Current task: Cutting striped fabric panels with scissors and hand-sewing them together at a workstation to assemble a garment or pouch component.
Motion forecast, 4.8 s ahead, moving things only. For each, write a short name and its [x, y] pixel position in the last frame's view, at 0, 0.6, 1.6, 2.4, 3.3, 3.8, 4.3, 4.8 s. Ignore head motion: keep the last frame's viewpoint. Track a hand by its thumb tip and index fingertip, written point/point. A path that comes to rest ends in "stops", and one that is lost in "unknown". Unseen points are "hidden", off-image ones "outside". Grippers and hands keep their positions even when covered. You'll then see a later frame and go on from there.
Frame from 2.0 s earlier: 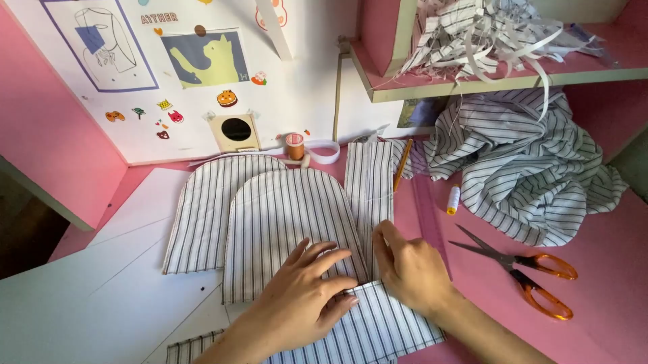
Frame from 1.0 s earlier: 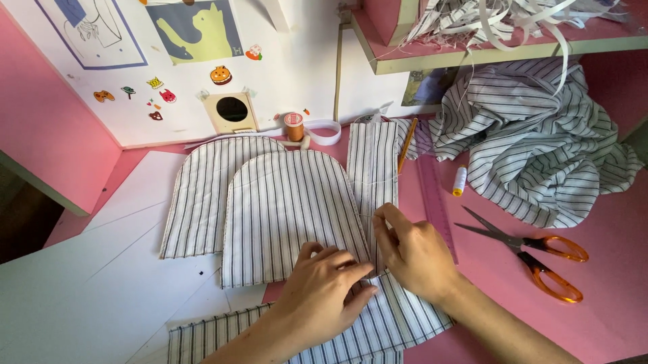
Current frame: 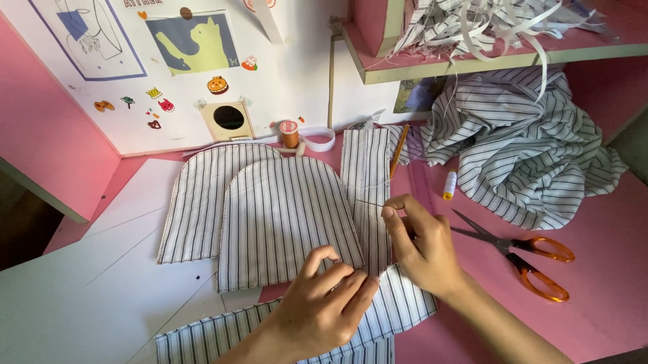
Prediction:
hemmed rectangular striped fabric strip: [359, 326] [339, 332] [317, 218] [322, 207] [288, 232] [277, 246] [268, 245] [317, 222]
sewing needle with white thread: [373, 203] [371, 206] hidden hidden hidden [396, 181] [397, 180] hidden
left hand: [366, 280]/[371, 278] [373, 283]/[376, 275] [263, 242]/[300, 228] [296, 252]/[314, 231] [386, 272]/[397, 207] [365, 270]/[379, 220] [343, 271]/[341, 196] [305, 257]/[311, 184]
right hand: [386, 213]/[384, 219] [384, 216]/[382, 223] [456, 168]/[452, 177] [439, 174]/[437, 180] [433, 185]/[425, 194] [410, 188]/[402, 199] [411, 190]/[407, 196] [444, 177]/[434, 175]

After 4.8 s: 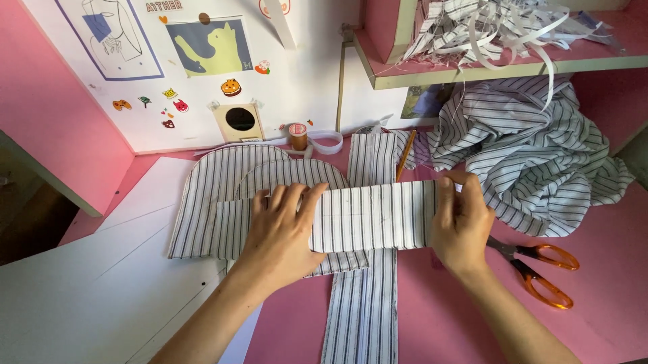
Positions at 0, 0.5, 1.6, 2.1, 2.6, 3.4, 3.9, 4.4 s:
hemmed rectangular striped fabric strip: [326, 220] [325, 234] [308, 254] [314, 255] [275, 251] [309, 260] stops
sewing needle with white thread: hidden hidden hidden hidden hidden [426, 214] [453, 229] [453, 229]
left hand: [313, 255]/[320, 184] [366, 263]/[338, 190] [333, 236]/[330, 207] [339, 207]/[339, 211] [352, 224]/[352, 222] [348, 320]/[342, 320] [388, 305]/[382, 308] [426, 297]/[419, 299]
right hand: [450, 181]/[441, 178] [424, 194]/[417, 194] [413, 195]/[405, 196] [407, 197]/[401, 199] [408, 196]/[403, 196] [438, 216]/[427, 220] [468, 221]/[455, 218] [538, 243]/[523, 222]

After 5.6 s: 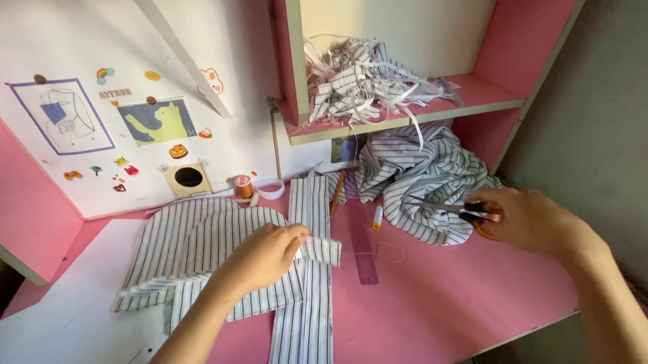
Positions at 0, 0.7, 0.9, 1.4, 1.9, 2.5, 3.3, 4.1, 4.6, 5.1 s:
hemmed rectangular striped fabric strip: [223, 268] [218, 227] [227, 235] [229, 243] [191, 237] [203, 243] [201, 228] [208, 233] stops
orange-handled scissors: [464, 210] [318, 192] [328, 196] [314, 200] [303, 233] [294, 237] [291, 227] [287, 232] [287, 231] [288, 237]
left hand: [302, 242]/[310, 242] [245, 171]/[245, 184] [258, 189]/[254, 172] [247, 183]/[200, 187] [207, 177]/[151, 180] [228, 185]/[174, 180] [224, 197]/[239, 186] [225, 186]/[236, 171] stops
right hand: [480, 223]/[467, 215] [287, 214]/[296, 176] [297, 218]/[301, 189] [295, 217]/[301, 215] [301, 249]/[292, 248] [289, 255]/[279, 248] [288, 243]/[274, 245] [285, 248]/[275, 250] [283, 247]/[277, 252] [285, 256]/[276, 247]

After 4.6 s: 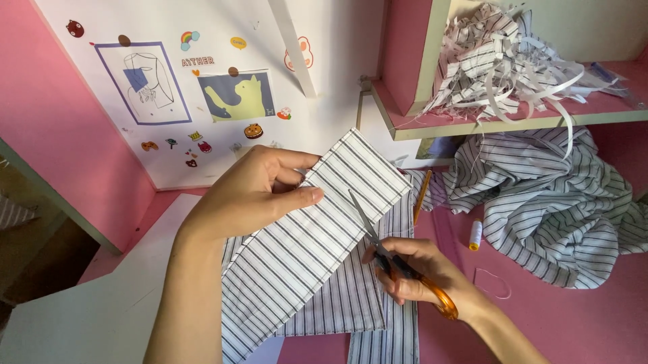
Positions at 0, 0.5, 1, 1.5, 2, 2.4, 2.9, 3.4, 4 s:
hemmed rectangular striped fabric strip: [299, 248] [296, 250] [297, 251] [295, 250] [292, 250] [293, 249] [298, 252] [296, 254] [352, 249]
orange-handled scissors: [383, 251] [379, 255] [378, 254] [377, 255] [378, 256] [378, 255] [380, 257] [379, 259] [428, 246]
left hand: [323, 194]/[327, 163] [323, 195]/[331, 166] [323, 197]/[327, 162] [320, 195]/[331, 168] [319, 194]/[319, 159] [319, 194]/[325, 165] [326, 198]/[342, 188] [325, 199]/[339, 194] [380, 181]/[371, 172]
right hand: [398, 288]/[376, 281] [390, 292]/[368, 270] [390, 294]/[370, 270] [376, 292]/[367, 259] [373, 294]/[367, 255] [384, 294]/[375, 281] [383, 293]/[373, 274] [375, 295]/[370, 263] [383, 269]/[398, 246]

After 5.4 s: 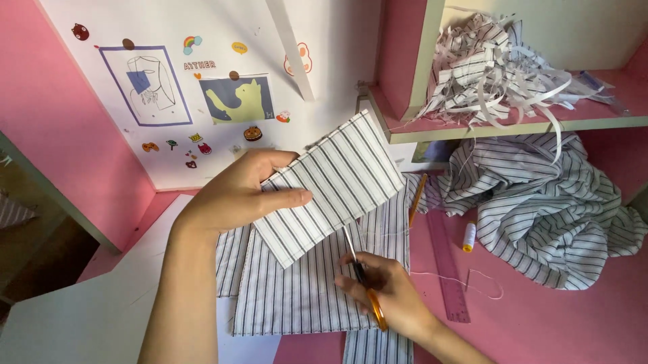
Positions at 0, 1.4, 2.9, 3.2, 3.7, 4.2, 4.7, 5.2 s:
hemmed rectangular striped fabric strip: [329, 187] [356, 193] [344, 196] [335, 199] [372, 275] [302, 321] [350, 328] [364, 317]
orange-handled scissors: [356, 263] [364, 264] [357, 264] [467, 264] [522, 265] stops
left hand: [314, 194]/[313, 189] [317, 201]/[347, 187] [307, 199]/[333, 189] [307, 202]/[336, 183] [354, 273]/[379, 234] [247, 343]/[273, 288] [334, 361]/[344, 328] [355, 353]/[359, 343]
right hand: [337, 280]/[338, 271] [353, 291]/[340, 270] [355, 301]/[341, 280] [452, 296]/[456, 274] [525, 292]/[528, 243] [364, 326]/[317, 251] outside/[369, 302] [395, 363]/[392, 357]

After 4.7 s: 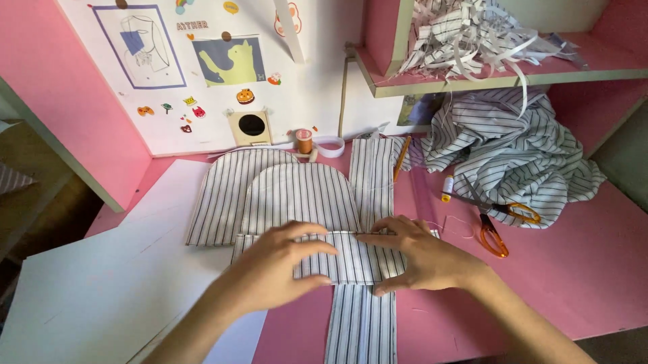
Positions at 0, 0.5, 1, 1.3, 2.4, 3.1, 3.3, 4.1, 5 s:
hemmed rectangular striped fabric strip: [339, 259] [351, 253] [356, 255] [352, 250] [337, 258] [334, 256] [332, 257] [335, 261] [336, 255]
left hand: [326, 282]/[334, 257] [344, 284]/[348, 276] [350, 277]/[346, 280] [360, 279]/[363, 283] [375, 282]/[378, 274] [367, 279]/[373, 283] [379, 271]/[375, 289] [376, 277]/[376, 279] [354, 281]/[352, 268]
right hand: [377, 296]/[356, 241] [378, 285]/[375, 281] [375, 279]/[379, 284] [376, 277]/[375, 281] [417, 273]/[409, 271] [404, 273]/[403, 276] [403, 277]/[414, 276] [404, 274]/[411, 273] [381, 282]/[386, 271]

